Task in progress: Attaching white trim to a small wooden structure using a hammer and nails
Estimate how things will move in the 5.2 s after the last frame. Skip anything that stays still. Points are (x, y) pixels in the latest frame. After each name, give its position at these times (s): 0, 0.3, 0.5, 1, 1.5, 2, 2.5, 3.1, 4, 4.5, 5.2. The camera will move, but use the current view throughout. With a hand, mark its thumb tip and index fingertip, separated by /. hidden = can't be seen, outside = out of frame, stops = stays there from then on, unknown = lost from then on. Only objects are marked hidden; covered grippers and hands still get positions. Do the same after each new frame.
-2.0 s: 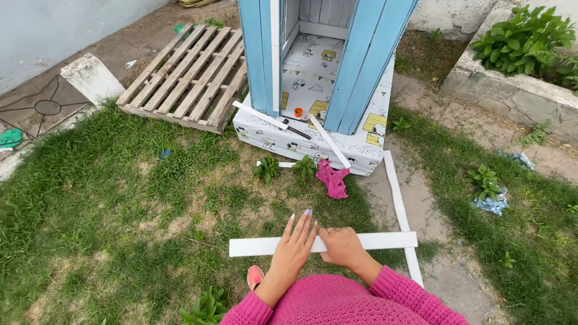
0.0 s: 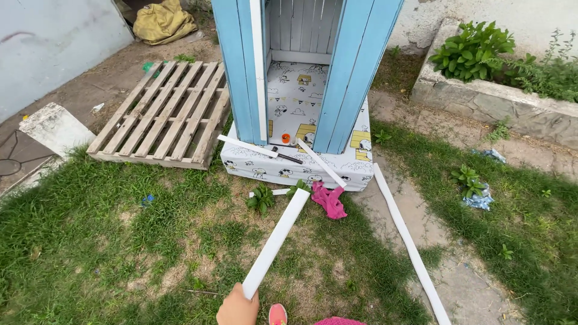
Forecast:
wide white trim board: (269, 250) (261, 252) (255, 251) (236, 240) (234, 235) (224, 236) (228, 235) (239, 236) (262, 249) (313, 237) (327, 230)
left hand: (252, 291)/(244, 297) (249, 282)/(240, 287) (240, 284)/(232, 288) (220, 271)/(217, 274) (216, 263)/(210, 267) (209, 262)/(204, 272) (211, 263)/(206, 267) (221, 265)/(217, 266) (236, 267)/(229, 256) (223, 267)/(220, 246) (287, 258)/(275, 223)

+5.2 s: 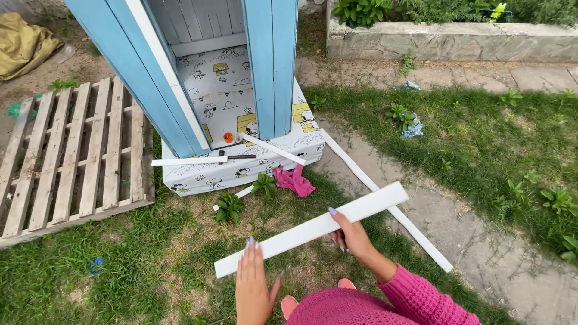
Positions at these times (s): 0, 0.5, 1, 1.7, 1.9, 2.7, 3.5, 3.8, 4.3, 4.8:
wide white trim board: (312, 229) (365, 220) (366, 230) (366, 256) (337, 261) (290, 288) (213, 284) (208, 272) (191, 221) (185, 178)
left hand: (283, 273)/(257, 246) (342, 273)/(311, 231) (335, 279)/(328, 280) (338, 298)/(330, 302) (327, 322)/(315, 319) outside outside outside/(170, 320) (192, 273)/(159, 262) (176, 216)/(146, 204)
right hand: (334, 211)/(325, 230) (375, 209)/(371, 228) (399, 209)/(407, 230) (406, 229)/(391, 183) (428, 191)/(433, 150) (389, 196)/(387, 185) (320, 217)/(321, 206) (317, 215)/(321, 204) (277, 159)/(282, 154) (259, 130)/(265, 129)

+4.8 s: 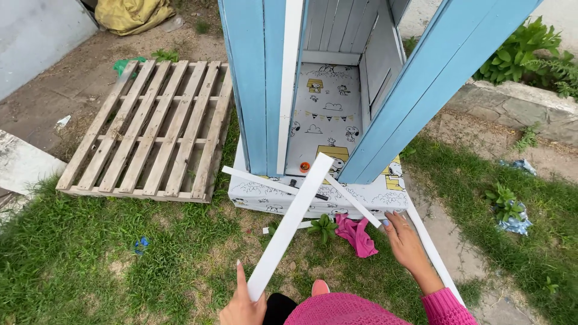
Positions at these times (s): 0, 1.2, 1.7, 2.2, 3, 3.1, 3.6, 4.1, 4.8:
wide white trim board: (279, 242) (227, 191) (213, 188) (216, 193) (225, 193) (229, 191) (255, 189) (290, 196) (296, 200)
left hand: (259, 285)/(235, 264) (192, 213)/(186, 188) (180, 215)/(173, 191) (182, 219)/(169, 190) (192, 218)/(176, 190) (195, 216)/(179, 188) (223, 216)/(205, 187) (257, 221)/(241, 192) (270, 232)/(248, 210)
right hand: (387, 223)/(387, 214) (316, 230)/(332, 227) (299, 223)/(315, 220) (291, 223)/(308, 218) (307, 230)/(322, 225) (310, 228)/(324, 223) (347, 224)/(358, 218) (391, 226)/(398, 220) (414, 215)/(415, 208)

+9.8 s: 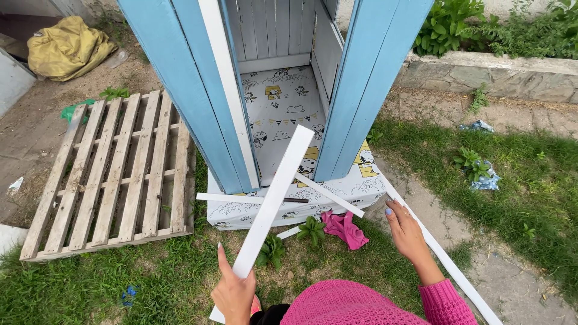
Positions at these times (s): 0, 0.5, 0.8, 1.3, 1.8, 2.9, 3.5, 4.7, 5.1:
wide white trim board: (262, 223) (263, 223) (263, 223) (263, 223) (261, 224) (261, 224) (262, 226) (348, 241) (420, 200)
left hand: (245, 266)/(215, 248) (244, 265)/(216, 247) (245, 265)/(215, 247) (246, 264)/(217, 247) (245, 267)/(216, 248) (245, 265)/(215, 247) (245, 263)/(216, 248) (304, 275)/(293, 253) (245, 279)/(225, 259)
right hand: (388, 211)/(387, 202) (388, 211)/(386, 202) (387, 211)/(386, 203) (388, 211)/(387, 203) (390, 211)/(388, 203) (387, 210)/(387, 202) (379, 212)/(384, 193) (370, 220)/(368, 214) (422, 192)/(431, 183)

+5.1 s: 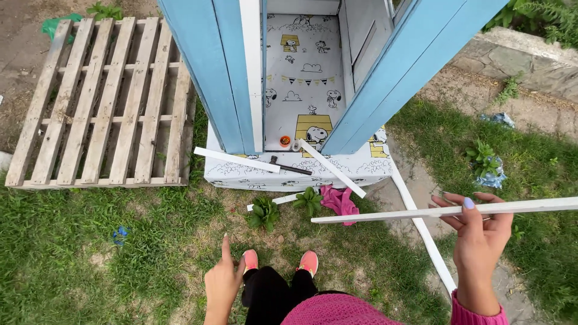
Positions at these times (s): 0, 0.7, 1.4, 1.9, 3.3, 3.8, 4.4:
wide white trim board: (456, 211) (236, 198) (226, 203) (223, 197) (252, 178) (215, 191) (213, 197)
dark-handled hammer: (290, 168) (290, 168) (276, 165) (279, 173) (362, 173) stops
left hand: (244, 258)/(224, 235) (219, 232)/(212, 233) (222, 234)/(212, 224) (226, 217)/(215, 212) (246, 194)/(242, 188) (233, 184)/(235, 184) (233, 190)/(234, 189)
right hand: (461, 203)/(473, 194) (293, 174)/(293, 175) (281, 167)/(281, 166) (277, 173)/(279, 167) (357, 171)/(362, 173) (311, 157)/(310, 153) (272, 175)/(269, 167)

